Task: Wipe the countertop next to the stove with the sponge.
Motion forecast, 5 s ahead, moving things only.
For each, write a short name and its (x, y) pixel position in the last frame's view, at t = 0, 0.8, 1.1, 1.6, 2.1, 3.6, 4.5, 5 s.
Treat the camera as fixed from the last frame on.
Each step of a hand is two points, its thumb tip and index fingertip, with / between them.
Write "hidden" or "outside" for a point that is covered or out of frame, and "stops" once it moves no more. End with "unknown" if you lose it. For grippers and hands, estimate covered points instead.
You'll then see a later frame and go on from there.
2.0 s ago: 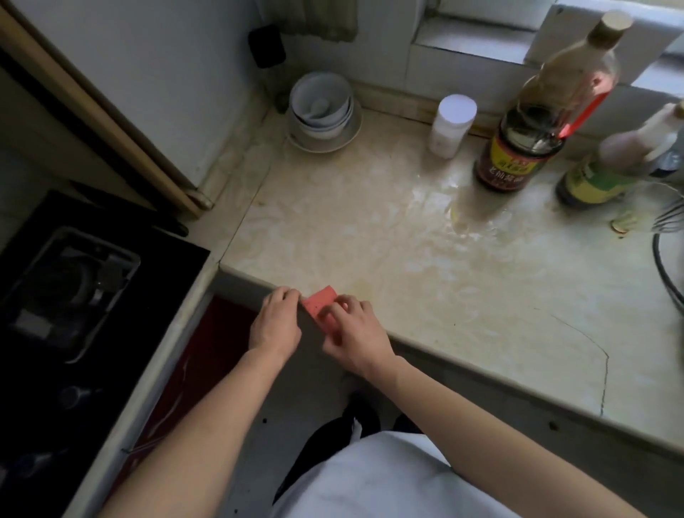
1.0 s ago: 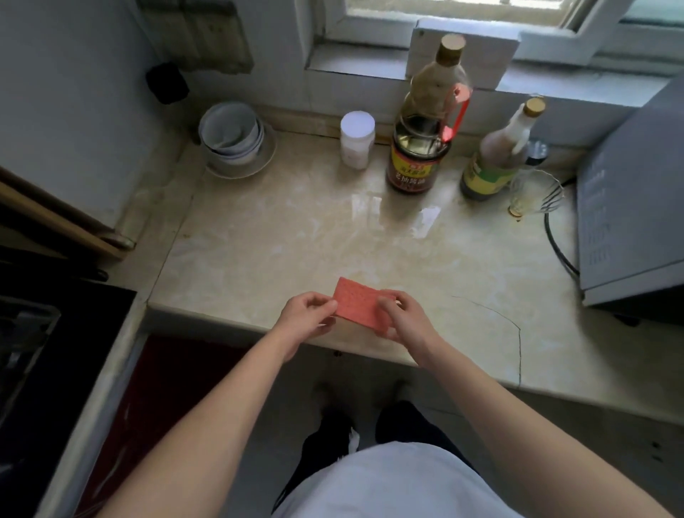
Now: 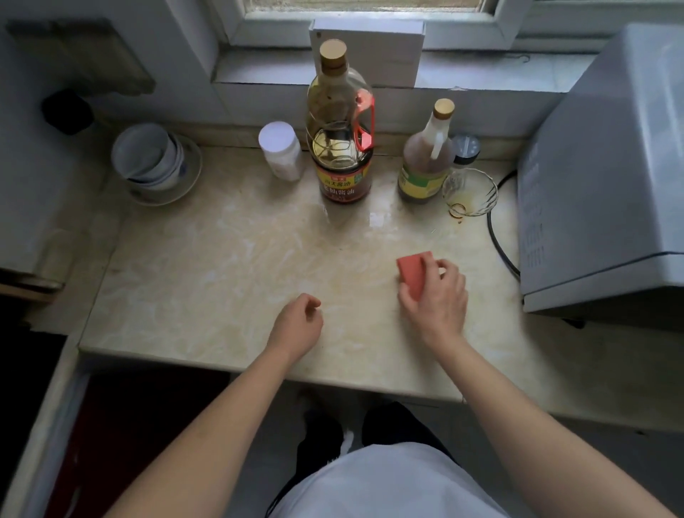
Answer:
red sponge: (417, 277) (448, 253) (421, 241) (423, 241) (438, 238) (343, 236) (255, 227) (240, 221)
left hand: (319, 311)/(320, 305) (328, 314)/(326, 262) (328, 314)/(326, 262) (325, 311)/(326, 261) (326, 311)/(326, 261) (249, 319)/(229, 273) (207, 321)/(183, 280) (208, 323)/(184, 281)
right hand: (404, 287)/(426, 258) (436, 260)/(453, 236) (406, 249)/(423, 226) (416, 266)/(423, 239) (421, 257)/(437, 232) (336, 256)/(350, 228) (252, 248)/(258, 223) (243, 242)/(241, 216)

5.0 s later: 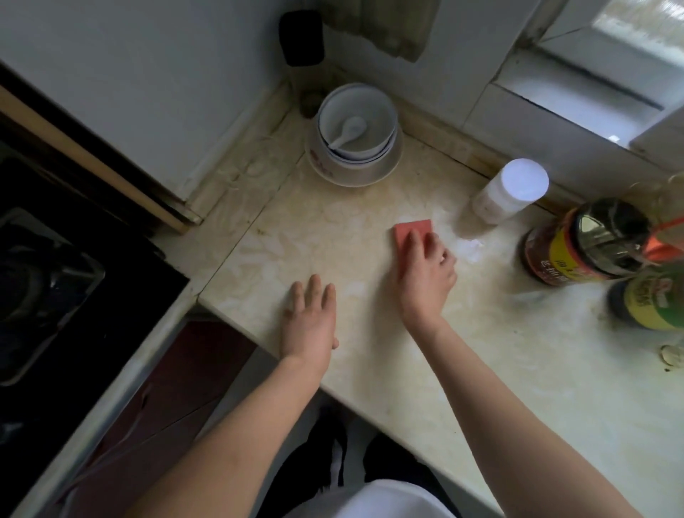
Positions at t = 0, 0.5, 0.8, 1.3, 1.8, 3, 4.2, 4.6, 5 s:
red sponge: (413, 241) (422, 260) (300, 315) (310, 345) (359, 367) (441, 427) (599, 495) (599, 496) (600, 488)
left hand: (332, 336)/(327, 279) (300, 315)/(297, 275) (263, 356)/(274, 331) (260, 370)/(269, 337) (286, 369)/(309, 346) (358, 394)/(373, 380) (455, 444)/(472, 425) (478, 447)/(493, 429) (486, 448)/(501, 428)
right hand: (405, 267)/(416, 236) (417, 287)/(423, 261) (310, 346)/(300, 313) (316, 378)/(314, 342) (350, 400)/(362, 362) (423, 455)/(447, 423) (567, 502)/(609, 489) (572, 500)/(614, 489) (580, 492)/(602, 460)

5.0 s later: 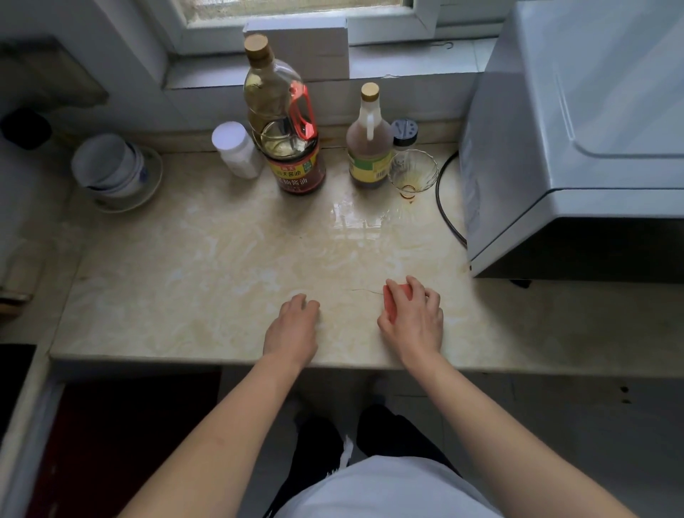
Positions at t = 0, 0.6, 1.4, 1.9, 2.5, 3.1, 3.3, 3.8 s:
red sponge: (398, 303) (409, 325) (388, 338) (356, 343) (344, 339) (345, 329) (344, 328) (326, 331)
left hand: (302, 324)/(314, 306) (293, 331)/(304, 319) (251, 336)/(265, 320) (273, 331)/(289, 310) (348, 355)/(361, 319) (359, 356)/(361, 332) (358, 357)/(360, 334) (341, 358)/(345, 329)
right hand: (385, 314)/(391, 284) (398, 340)/(405, 311) (367, 346)/(394, 326) (365, 348)/(378, 330) (403, 336)/(398, 317) (400, 325)/(394, 310) (397, 324)/(390, 308) (388, 326)/(383, 311)

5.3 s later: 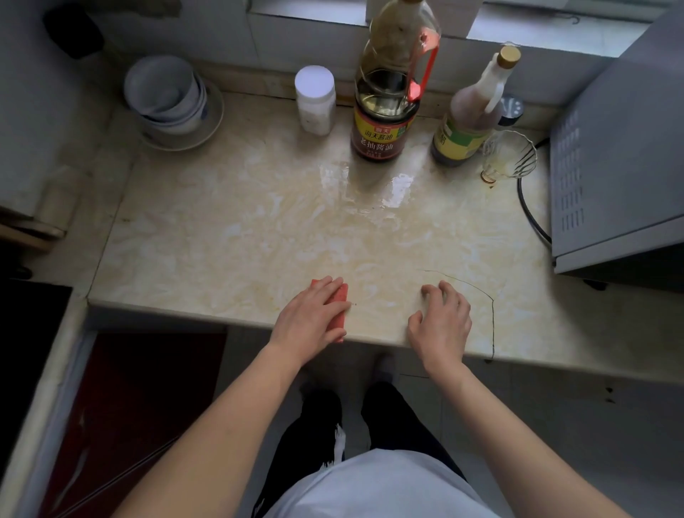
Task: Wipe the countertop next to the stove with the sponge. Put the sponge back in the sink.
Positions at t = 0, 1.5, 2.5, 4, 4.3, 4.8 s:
red sponge: (330, 307) (245, 302) (233, 332) (363, 348) (372, 377) (423, 404)
left hand: (346, 330)/(350, 298) (266, 321)/(262, 291) (246, 355)/(240, 304) (362, 352)/(361, 342) (365, 385)/(353, 371) (402, 402)/(406, 394)
right hand: (421, 317)/(426, 292) (348, 300)/(346, 277) (351, 303)/(347, 281) (374, 355)/(374, 342) (381, 381)/(386, 370) (424, 414)/(422, 398)

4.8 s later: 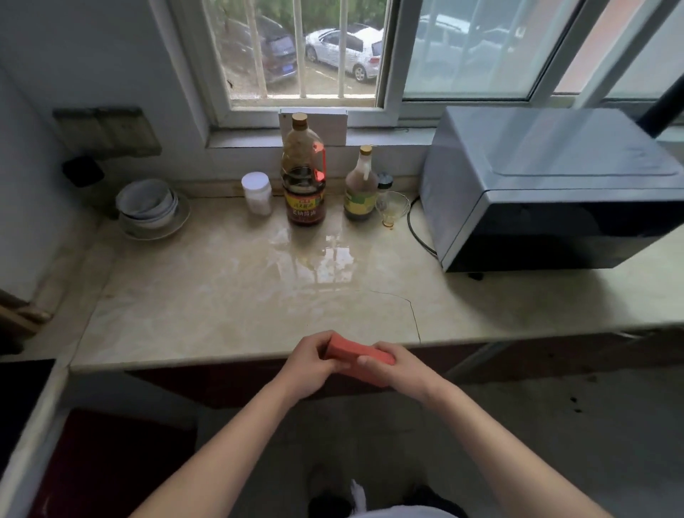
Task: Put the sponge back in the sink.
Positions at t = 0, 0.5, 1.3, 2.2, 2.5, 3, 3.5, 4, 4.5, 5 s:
red sponge: (359, 360) (481, 379) outside outside outside outside outside outside outside outside
left hand: (345, 366)/(346, 357) (471, 377)/(463, 341) outside outside outside outside outside outside outside outside
right hand: (357, 359)/(360, 360) (488, 366)/(468, 371) outside outside outside outside outside outside outside outside

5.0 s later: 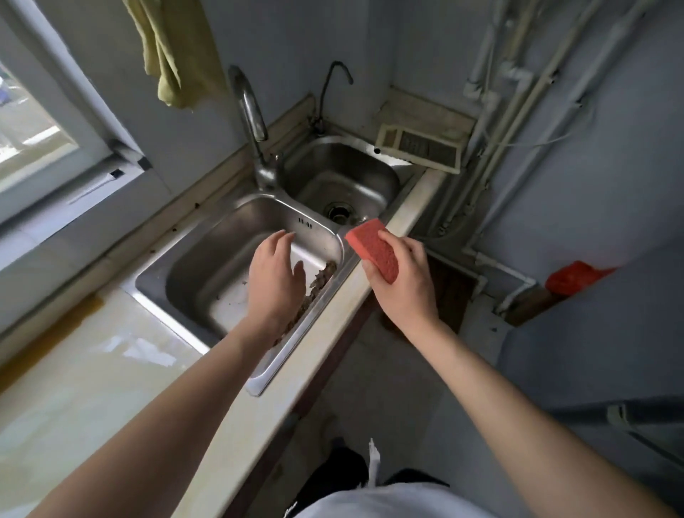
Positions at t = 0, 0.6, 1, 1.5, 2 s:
red sponge: (374, 250) (326, 204) (334, 191) (355, 175) (347, 196)
left hand: (297, 265)/(293, 236) (248, 235)/(242, 209) (275, 225)/(266, 208) (318, 203)/(309, 188) (315, 209)/(305, 197)
right hand: (366, 263)/(382, 234) (321, 216)/(328, 190) (335, 207)/(341, 178) (354, 188)/(358, 164) (347, 205)/(353, 188)

